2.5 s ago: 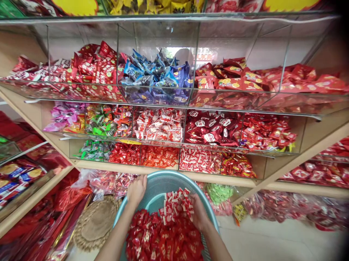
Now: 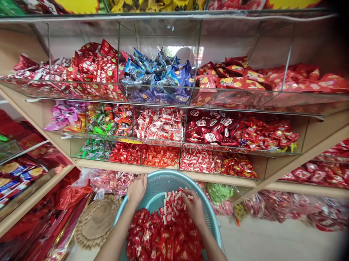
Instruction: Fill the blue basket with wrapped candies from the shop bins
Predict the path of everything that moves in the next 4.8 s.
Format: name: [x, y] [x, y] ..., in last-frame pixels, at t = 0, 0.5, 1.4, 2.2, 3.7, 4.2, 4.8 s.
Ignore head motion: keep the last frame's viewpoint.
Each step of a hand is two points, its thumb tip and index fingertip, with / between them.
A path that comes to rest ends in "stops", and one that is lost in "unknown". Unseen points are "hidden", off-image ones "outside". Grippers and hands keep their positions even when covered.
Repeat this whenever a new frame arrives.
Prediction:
handful of red-and-white wrapped candies: [187, 199] [189, 200] [173, 214] [178, 205] hidden hidden hidden
right hand: [183, 194]/[183, 192] [189, 201]/[184, 187] [169, 220]/[166, 209] [177, 203]/[175, 195] [185, 196]/[182, 188] [162, 194]/[160, 190] [172, 187]/[169, 186]

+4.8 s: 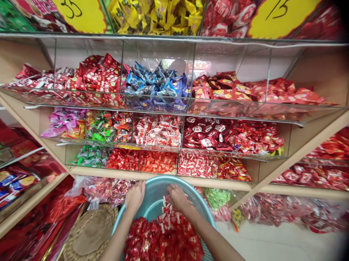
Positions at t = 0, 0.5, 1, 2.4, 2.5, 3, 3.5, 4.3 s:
handful of red-and-white wrapped candies: hidden hidden hidden [193, 167] [191, 174] [186, 195] [182, 196] [178, 196]
right hand: [170, 193]/[167, 193] [183, 171]/[182, 159] [184, 173]/[177, 160] [195, 161]/[193, 161] [192, 168]/[189, 167] [185, 190]/[182, 184] [179, 192]/[177, 190] [175, 198]/[177, 194]

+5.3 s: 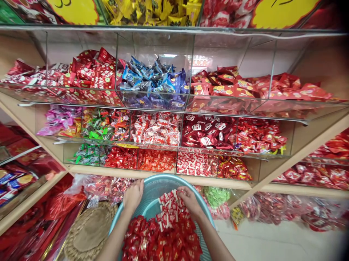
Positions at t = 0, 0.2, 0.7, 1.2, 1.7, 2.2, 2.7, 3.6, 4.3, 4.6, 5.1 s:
right hand: [179, 191]/[177, 189] [179, 192]/[178, 194] [181, 193]/[179, 189] [182, 191]/[181, 195] [179, 195]/[176, 197] [184, 192]/[185, 186] [183, 194]/[180, 186] [157, 219]/[157, 206] [160, 217]/[162, 203] [159, 208]/[158, 195] [187, 171]/[193, 157]

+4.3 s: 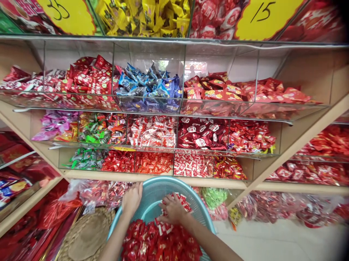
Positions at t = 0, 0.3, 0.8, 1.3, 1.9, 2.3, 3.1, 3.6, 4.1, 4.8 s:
handful of red-and-white wrapped candies: hidden hidden hidden hidden [193, 162] [197, 162] [186, 195] [185, 208] [185, 210] [187, 216]
right hand: [158, 220]/[160, 206] [157, 210]/[156, 197] [184, 173]/[190, 159] [187, 174]/[188, 161] [190, 164]/[193, 158] [199, 155]/[199, 155] [183, 188]/[183, 188] [182, 198]/[180, 198] [183, 197]/[180, 198] [184, 204]/[185, 205]

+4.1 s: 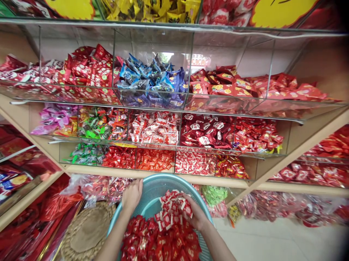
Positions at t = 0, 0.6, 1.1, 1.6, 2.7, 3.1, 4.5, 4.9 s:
handful of red-and-white wrapped candies: [185, 208] [188, 214] [190, 216] [189, 214] [183, 217] [176, 231] hidden [186, 216]
right hand: [184, 195]/[181, 195] [185, 202]/[185, 202] [187, 204]/[187, 204] [187, 202]/[189, 203] [185, 208]/[181, 203] [174, 217]/[173, 220] unknown

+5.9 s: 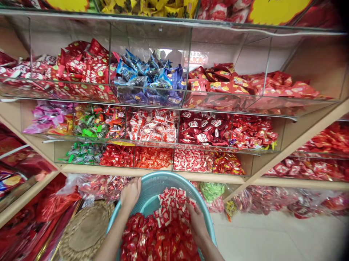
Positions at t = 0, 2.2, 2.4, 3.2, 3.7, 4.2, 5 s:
handful of red-and-white wrapped candies: [189, 208] [178, 211] [175, 214] [186, 210] [187, 206] [187, 209] [180, 209]
right hand: [186, 202]/[186, 200] [177, 204]/[174, 201] [174, 206]/[170, 205] [182, 204]/[184, 204] [183, 201]/[185, 199] [188, 200]/[188, 199] [176, 206]/[176, 205]

